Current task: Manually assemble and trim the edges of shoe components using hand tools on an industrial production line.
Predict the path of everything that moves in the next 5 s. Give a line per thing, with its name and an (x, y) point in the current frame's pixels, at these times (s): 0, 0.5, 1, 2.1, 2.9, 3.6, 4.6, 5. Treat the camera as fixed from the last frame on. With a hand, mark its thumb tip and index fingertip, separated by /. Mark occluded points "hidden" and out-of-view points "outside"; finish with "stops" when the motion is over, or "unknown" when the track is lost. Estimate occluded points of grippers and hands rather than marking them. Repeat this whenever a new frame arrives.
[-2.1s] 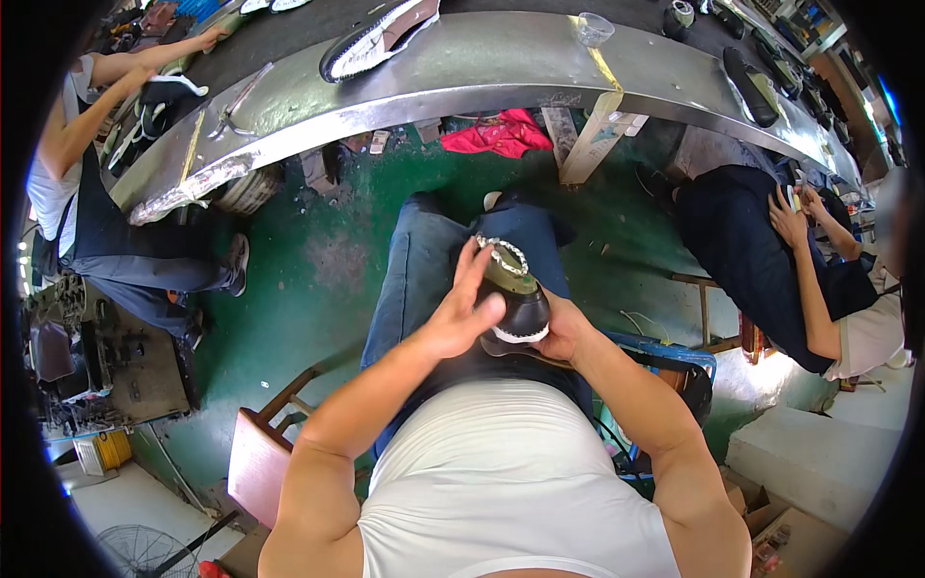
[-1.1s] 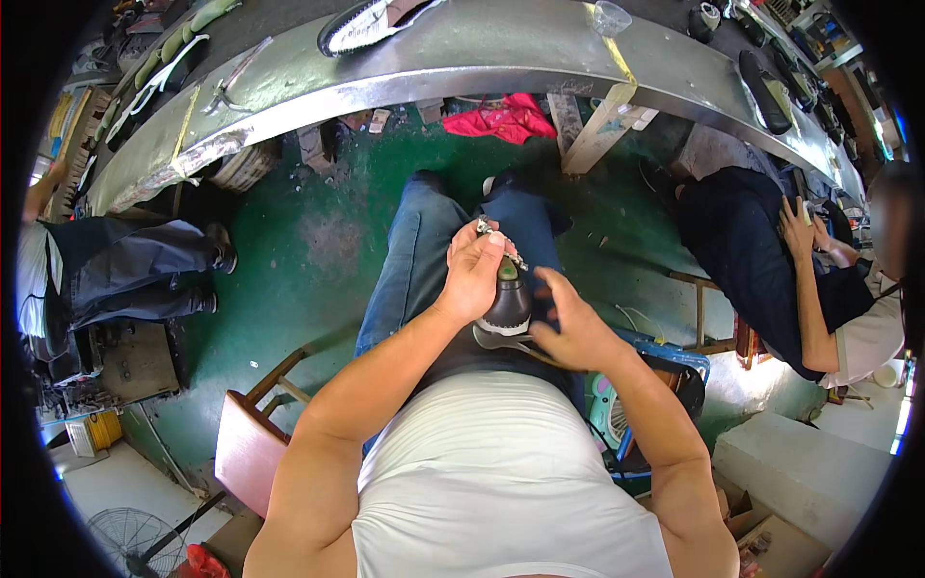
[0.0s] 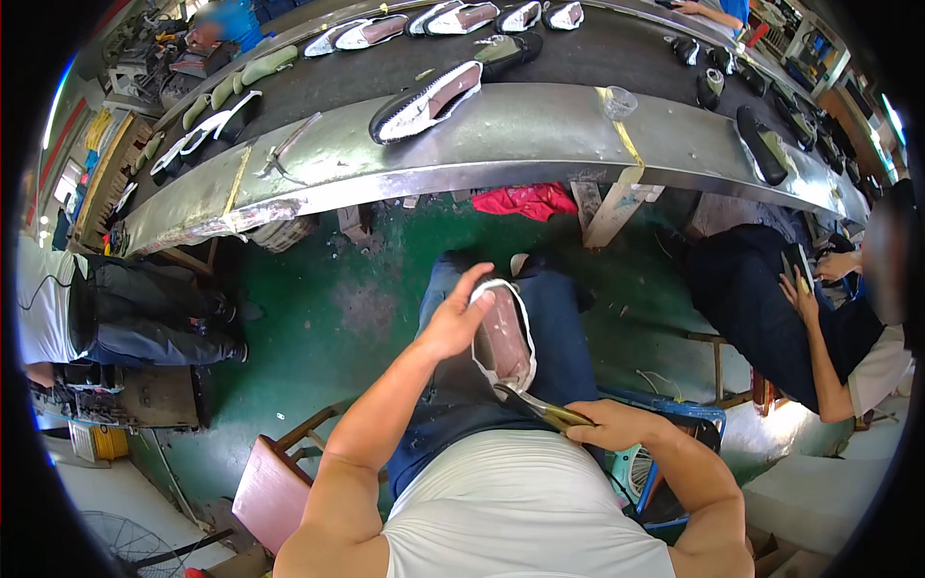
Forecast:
black and olive loafer on a last: (502, 337) (503, 341) (499, 341) (529, 342) (531, 346) (530, 333) (520, 312) (522, 342)
metal lasting pliers: (543, 409) (542, 342) (527, 322) (564, 346) (541, 376) (557, 343) (600, 350) (581, 357)
left hand: (492, 297)/(492, 267) (492, 300)/(491, 270) (485, 301)/(480, 272) (502, 365)/(510, 312) (500, 347)/(503, 340) (517, 355)/(524, 326) (494, 342)/(503, 267) (539, 327)/(528, 291)
right hand: (572, 445)/(561, 419) (540, 373)/(529, 367) (532, 341)/(539, 338) (550, 363)/(551, 353) (568, 399)/(573, 387) (575, 369)/(580, 365) (598, 368)/(593, 375) (582, 391)/(582, 385)

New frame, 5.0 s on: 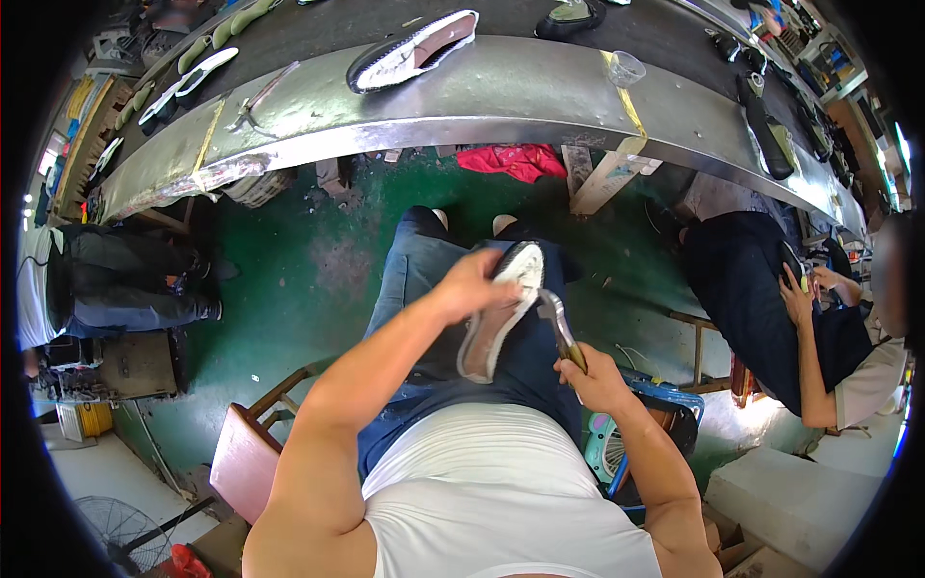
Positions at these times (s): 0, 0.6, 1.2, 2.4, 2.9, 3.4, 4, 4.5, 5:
black and olive loafer on a last: (500, 311) (505, 309) (508, 300) (508, 303) (510, 308) (511, 305) (547, 50) (543, 14) (558, 11)
metal lasting pliers: (562, 332) (528, 325) (534, 316) (529, 273) (522, 315) (532, 285) (558, 300) stops
left hand: (520, 297)/(509, 256) (479, 313)/(480, 290) (498, 310)/(481, 272) (502, 316)/(490, 273) (495, 348)/(482, 294) (521, 308)/(500, 282) (591, 45)/(563, 24) outside (459, 28)/outside
right hand: (562, 367)/(562, 360) (544, 352)/(555, 343) (545, 347)/(548, 342) (538, 296)/(552, 306) (531, 335)/(547, 333) (544, 305)/(553, 321) (566, 312)/(545, 326) (570, 308)/(548, 323) (562, 311)/(545, 323)

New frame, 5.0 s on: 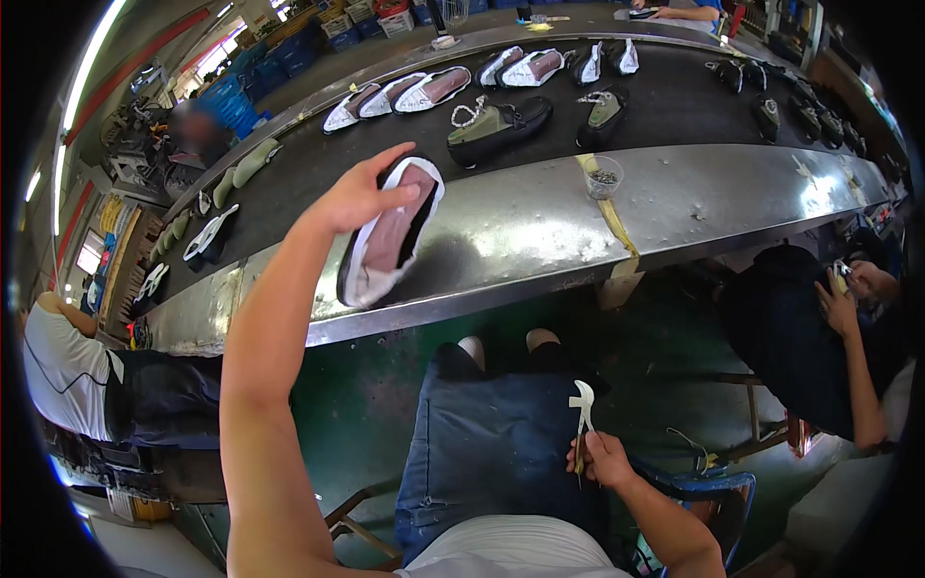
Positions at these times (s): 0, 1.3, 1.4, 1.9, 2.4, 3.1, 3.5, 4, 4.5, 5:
metal lasting pliers: (582, 422) (516, 448) (517, 447) (516, 452) (516, 436) (535, 407) (558, 450) (571, 471) (543, 474) (544, 477)
black and olive loafer on a last: (390, 231) (499, 448) (500, 447) (503, 444) (499, 444) (500, 437) (526, 440) (528, 440) (542, 438) (546, 435)
left hand: (417, 197)/(413, 150) (476, 426)/(471, 392) (479, 426)/(474, 393) (476, 416)/(474, 388) (473, 418)/(469, 389) (473, 441)/(470, 419) (492, 471)/(503, 417) (504, 468)/(525, 438) (529, 487)/(516, 437) (522, 482)/(500, 430)
right hand: (588, 433)/(574, 445) (525, 481)/(520, 474) (526, 481)/(522, 473) (519, 476)/(516, 476) (523, 456)/(530, 442) (512, 448)/(539, 432) (541, 468)/(555, 441) (583, 498)/(586, 483) (584, 482)/(575, 460) (564, 494)/(565, 478)

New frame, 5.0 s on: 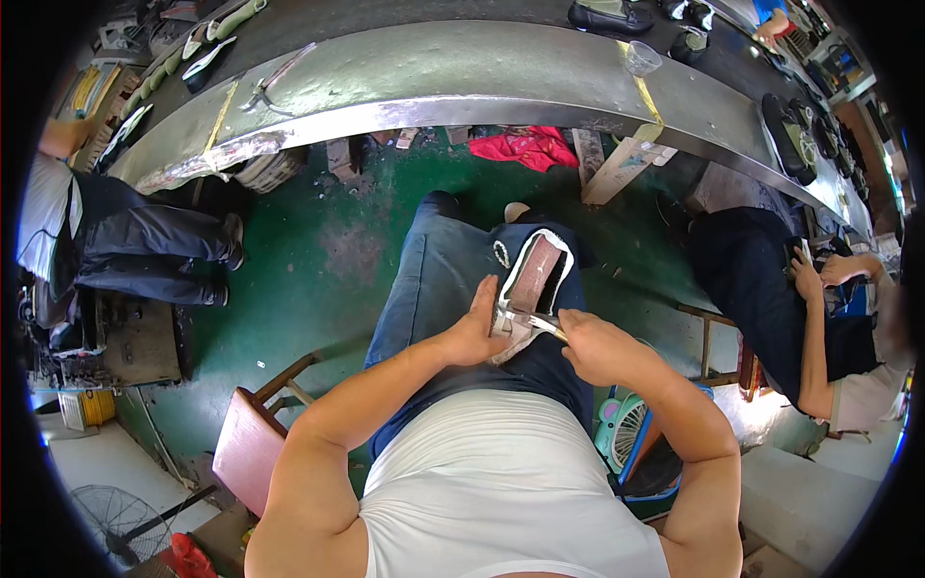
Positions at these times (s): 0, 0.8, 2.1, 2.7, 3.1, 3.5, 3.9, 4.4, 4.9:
metal lasting pliers: (539, 322) (550, 287) (589, 307) (564, 317) (551, 304) (553, 306) (555, 306) (559, 256) (545, 289)
black and olive loafer on a last: (529, 293) (527, 283) (524, 255) (523, 292) (519, 296) (523, 292) (528, 292) (524, 290) (525, 298)
left hand: (505, 335)/(490, 273) (507, 287)/(510, 259) (503, 274)/(485, 210) (511, 285)/(507, 273) (502, 280)/(501, 267) (525, 289)/(508, 254) (527, 291)/(527, 250) (528, 298)/(536, 260) (511, 334)/(497, 275)
right hand: (559, 345)/(561, 328) (564, 316)/(569, 301) (590, 316)/(575, 329) (571, 349)/(573, 345) (563, 334)/(574, 329) (559, 332)/(563, 331) (550, 325)/(544, 330) (567, 275)/(567, 295) (555, 315)/(566, 319)

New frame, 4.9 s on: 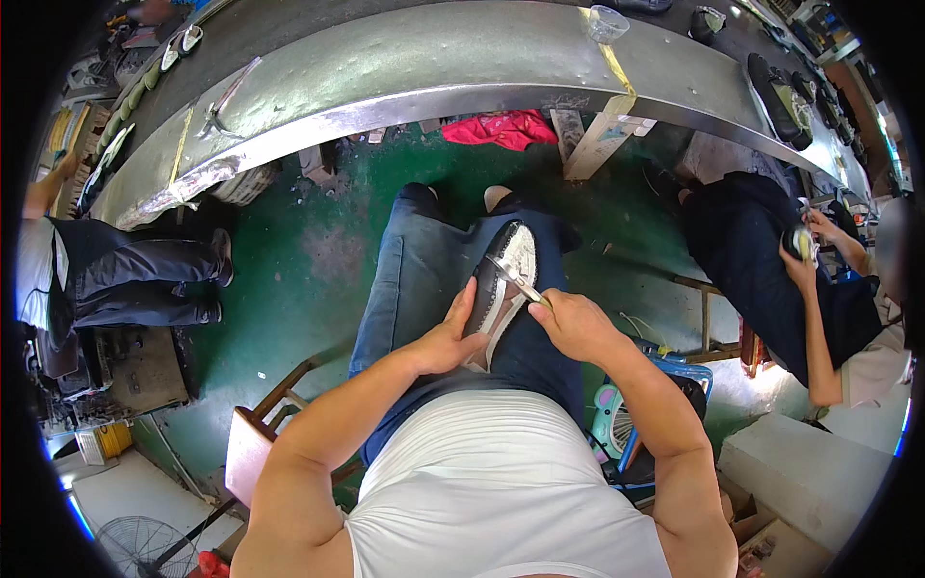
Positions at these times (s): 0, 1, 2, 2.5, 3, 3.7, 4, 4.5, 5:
metal lasting pliers: (520, 283) (688, 83) (704, 63) (700, 64) (694, 55) (654, 135) (574, 271) (565, 295) (520, 301)
black and olive loafer on a last: (502, 293) (436, 255) (401, 39) outside stops
black and olive loafer on a last: outside outside outside outside outside outside outside (480, 287) (473, 307)
black and olive loafer on a last: hidden outside outside outside outside (364, 21) (363, 40) stops
left hand: (490, 332)/(471, 271) (458, 199)/(459, 190) outside outside outside (419, 67)/(391, 17) (474, 24)/(442, 9) (482, 244)/(461, 197) (463, 255)/(460, 216)
right hand: (532, 311)/(547, 312) (684, 110)/(691, 107) (709, 76)/(723, 71) (702, 78)/(718, 71) (697, 70)/(711, 66) (658, 166)/(673, 152) (573, 299)/(570, 301) (557, 332)/(560, 318) (517, 332)/(508, 326)

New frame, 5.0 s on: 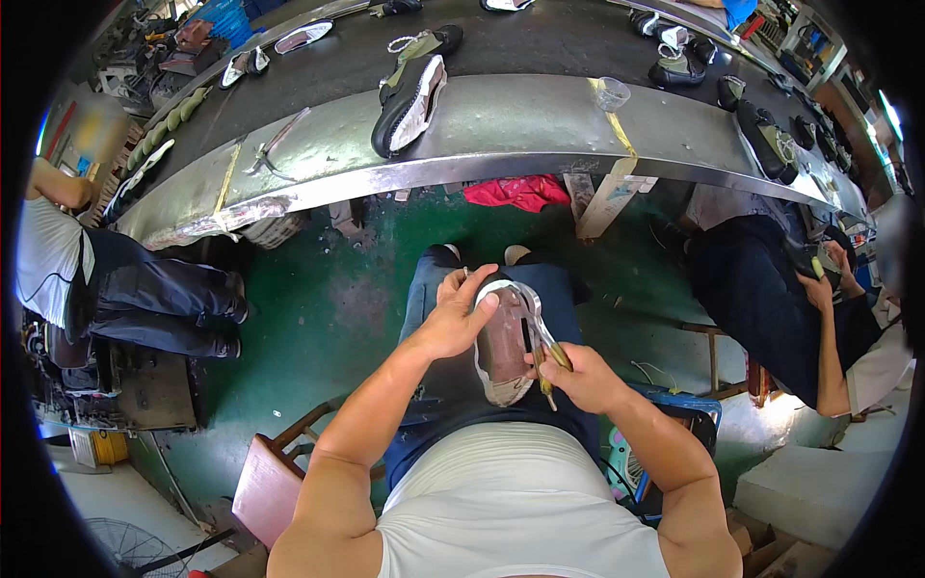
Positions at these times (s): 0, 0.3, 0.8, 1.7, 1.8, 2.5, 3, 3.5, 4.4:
metal lasting pliers: (543, 340) (545, 329) (537, 328) (554, 321) (555, 326) (533, 362) (541, 348) (563, 320) (537, 356)
black and olive loafer on a last: (506, 341) (502, 342) (498, 343) (520, 337) (522, 338) (529, 338) (516, 324) (519, 321) (522, 330)
left hand: (494, 300)/(491, 267) (501, 301)/(495, 269) (494, 303)/(493, 272) (498, 348)/(495, 313) (500, 360)/(503, 318) (495, 350)/(498, 335) (482, 331)/(481, 319) (509, 341)/(515, 309) (504, 370)/(484, 331)
right hand: (541, 367)/(532, 363) (548, 355)/(541, 358) (537, 344)/(540, 333) (537, 353)/(559, 335) (543, 357)/(561, 334) (568, 385)/(565, 363) (557, 368)/(557, 345) (569, 346)/(575, 341) (546, 370)/(559, 374)

